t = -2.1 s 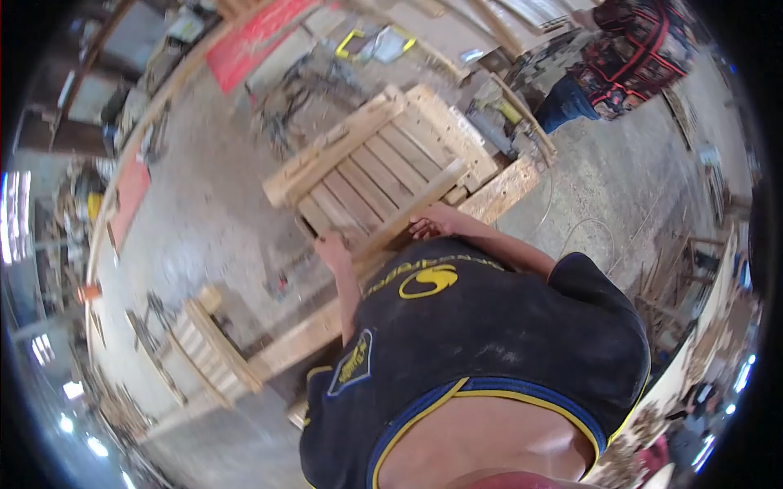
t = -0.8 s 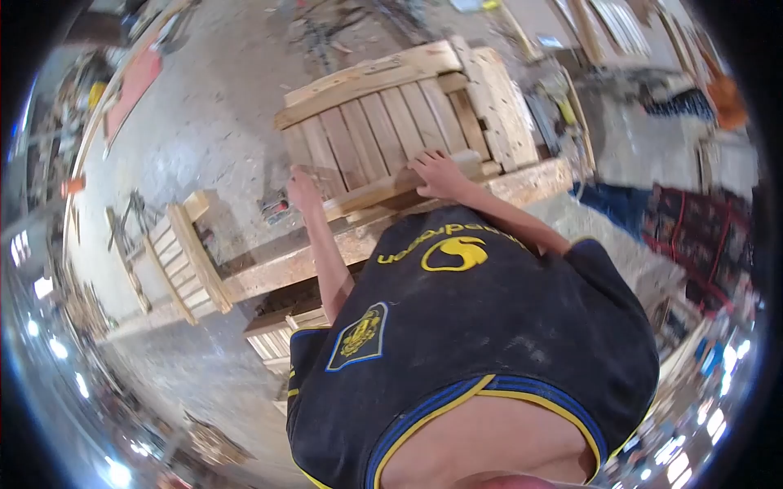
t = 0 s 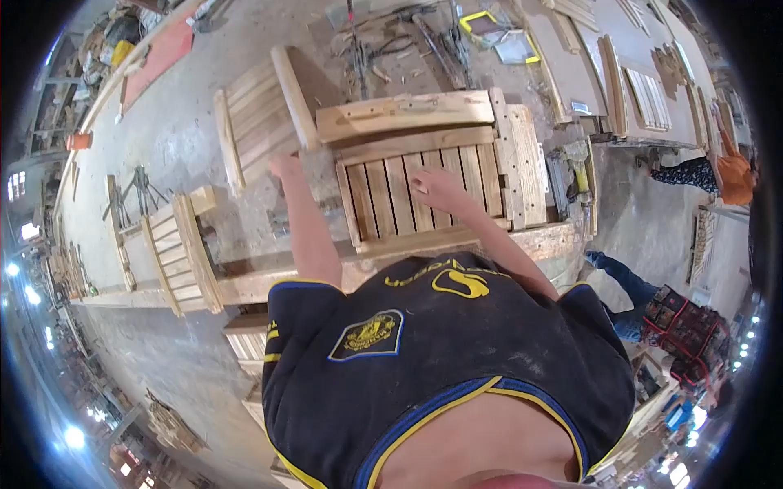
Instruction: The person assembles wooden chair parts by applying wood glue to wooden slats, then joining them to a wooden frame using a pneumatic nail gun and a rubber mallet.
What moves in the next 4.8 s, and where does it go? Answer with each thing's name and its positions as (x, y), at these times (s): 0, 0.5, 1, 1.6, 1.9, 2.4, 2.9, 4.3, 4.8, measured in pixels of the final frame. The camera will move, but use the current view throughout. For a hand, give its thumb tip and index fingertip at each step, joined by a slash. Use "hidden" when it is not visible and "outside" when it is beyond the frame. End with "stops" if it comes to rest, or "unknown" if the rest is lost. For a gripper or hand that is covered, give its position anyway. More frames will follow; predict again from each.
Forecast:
red-handled metal toggle clamp: (357, 55) (357, 55) (357, 55) (357, 55) (358, 65) (363, 57) (363, 72) hidden hidden
red-handled metal toggle clamp: (456, 46) (456, 46) (456, 46) (456, 46) (459, 50) (462, 72) (459, 59) hidden hidden
red-handled metal toggle clamp: (279, 224) (279, 224) (279, 224) (279, 224) (279, 224) (279, 224) (279, 224) (301, 209) (301, 212)
left hand: (290, 151)/(287, 156) (311, 208)/(305, 215) (331, 103)/(325, 102) (306, 61)/(292, 48) (355, 1)/outside (361, 27)/(365, 27) (358, 57)/(354, 61) (308, 204)/(305, 211) (305, 196)/(300, 203)
right hand: (417, 190)/(415, 180) (472, 177)/(472, 171) outside outside outside (452, 23)/(458, 33) (458, 30)/(458, 34) (572, 171)/(579, 165) (551, 165)/(551, 168)

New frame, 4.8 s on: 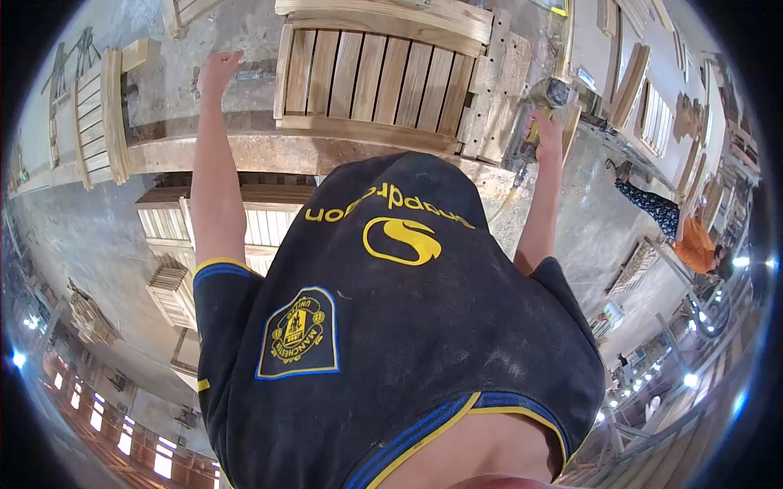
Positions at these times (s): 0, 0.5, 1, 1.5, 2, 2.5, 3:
pneumatic nail gun: (541, 112) (495, 77) (491, 76) (452, 55) (365, 31) (354, 28) (334, 34)
red-handled metal toggle clamp: (230, 73) (232, 74) (232, 75) (228, 78) (214, 84) (199, 93) hidden
left hand: (239, 53)/(231, 62) (233, 49)/(226, 56) (231, 49)/(225, 55) (231, 47)/(225, 52) (229, 46)/(225, 53) stops
right hand: (533, 109)/(532, 112) (492, 70)/(491, 78) (486, 72)/(485, 77) (450, 56)/(453, 63) (380, 32)/(389, 39) (369, 32)/(382, 41) (352, 35)/(361, 37)

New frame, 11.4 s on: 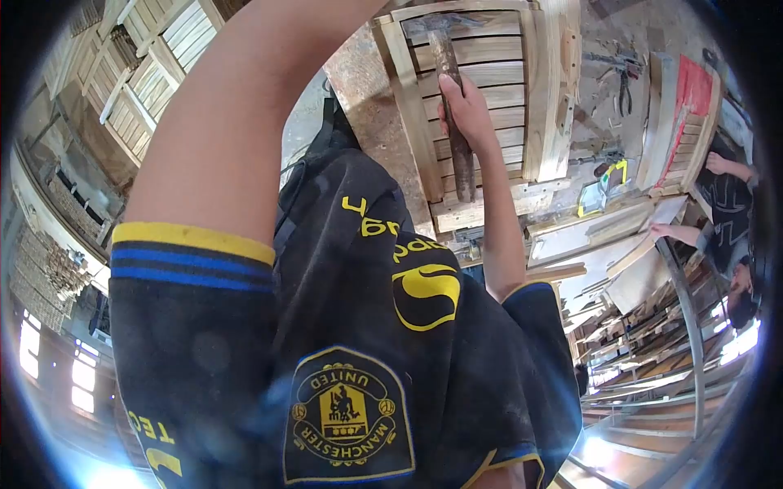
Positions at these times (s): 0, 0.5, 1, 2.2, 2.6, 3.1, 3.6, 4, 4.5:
narrow wooden spacer strip: (453, 7) (453, 7) (453, 7) (455, 25) (460, 33) (458, 43) (454, 30) (449, 17) (435, 14)

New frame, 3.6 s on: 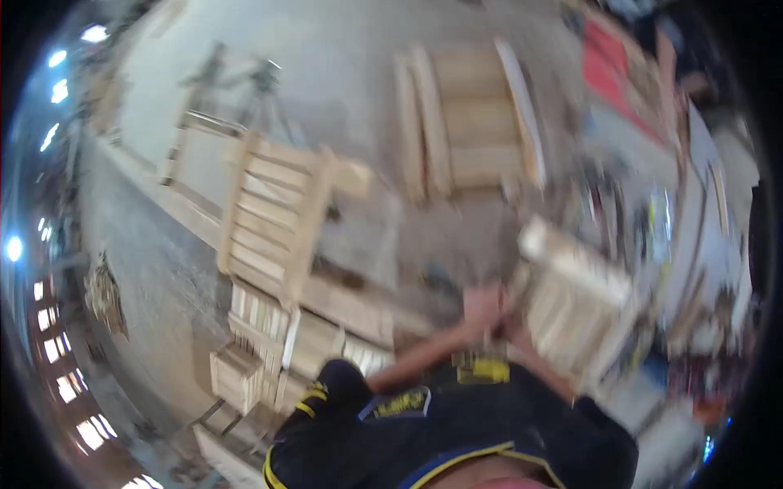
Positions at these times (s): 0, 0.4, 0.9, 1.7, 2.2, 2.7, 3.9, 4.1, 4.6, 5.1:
slatted wooden chair panel: (565, 328) (565, 328) (565, 328) (565, 328) (565, 328) (565, 328) (560, 320) (572, 323) (520, 295) (219, 267)
narrow wooden spacer strip: (511, 300) (504, 304) (498, 313) (505, 312) (498, 290) (496, 278) (496, 278) (496, 278) hidden hidden
left hand: (505, 292)/(498, 295) (503, 287)/(493, 288) (502, 286)/(492, 283) (487, 322)/(478, 316) (499, 317)/(482, 318) (564, 243)/(567, 261) (529, 316)/(511, 301) (561, 339)/(546, 332) (439, 380)/(438, 362) (178, 294)/(193, 290)
right hand: (493, 326)/(495, 312) (504, 338)/(504, 333) (500, 334)/(502, 330) (508, 337)/(513, 333) (594, 327)/(590, 325) (645, 262)/(633, 255) (611, 273)/(626, 269) (625, 313)/(629, 309) (595, 335)/(587, 322) (324, 243)/(337, 247)

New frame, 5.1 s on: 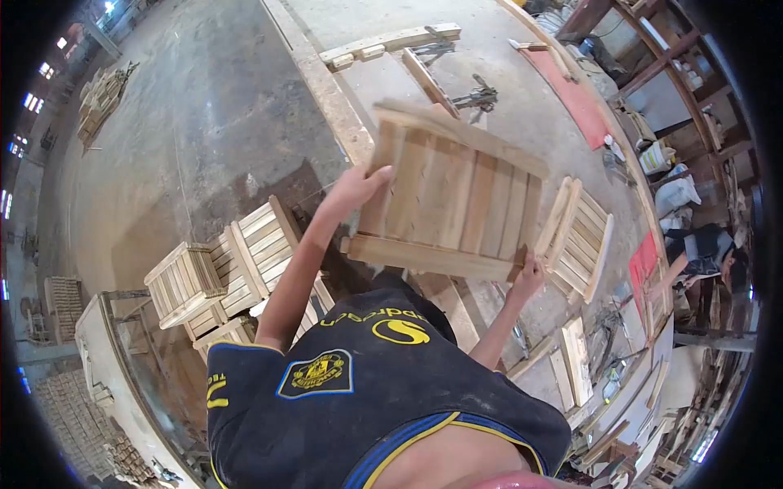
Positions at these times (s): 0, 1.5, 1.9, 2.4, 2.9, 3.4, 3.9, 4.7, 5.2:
slatted wooden chair panel: (449, 196) (325, 60) (318, 95) (294, 106) (325, 84) (329, 60) (323, 52) stops
small white glue bottle: hidden (511, 40) (511, 40) (511, 47) (486, 35) (323, 46) (295, 66) (289, 66) (306, 62)
left hand: (390, 170)/(386, 182) (280, 52)/(278, 70) (277, 58)/(274, 76) (276, 59)/(269, 75) (280, 59)/(281, 74) (282, 70)/(285, 81) stops
right hand: (533, 252)/(524, 260) (371, 58)/(384, 61) (464, 31)/(467, 34) (512, 48)/(516, 45) (487, 30)/(489, 37) (320, 47)/(327, 47) (291, 70)/(297, 64) (288, 68)/(292, 63) (299, 67)/(307, 63)

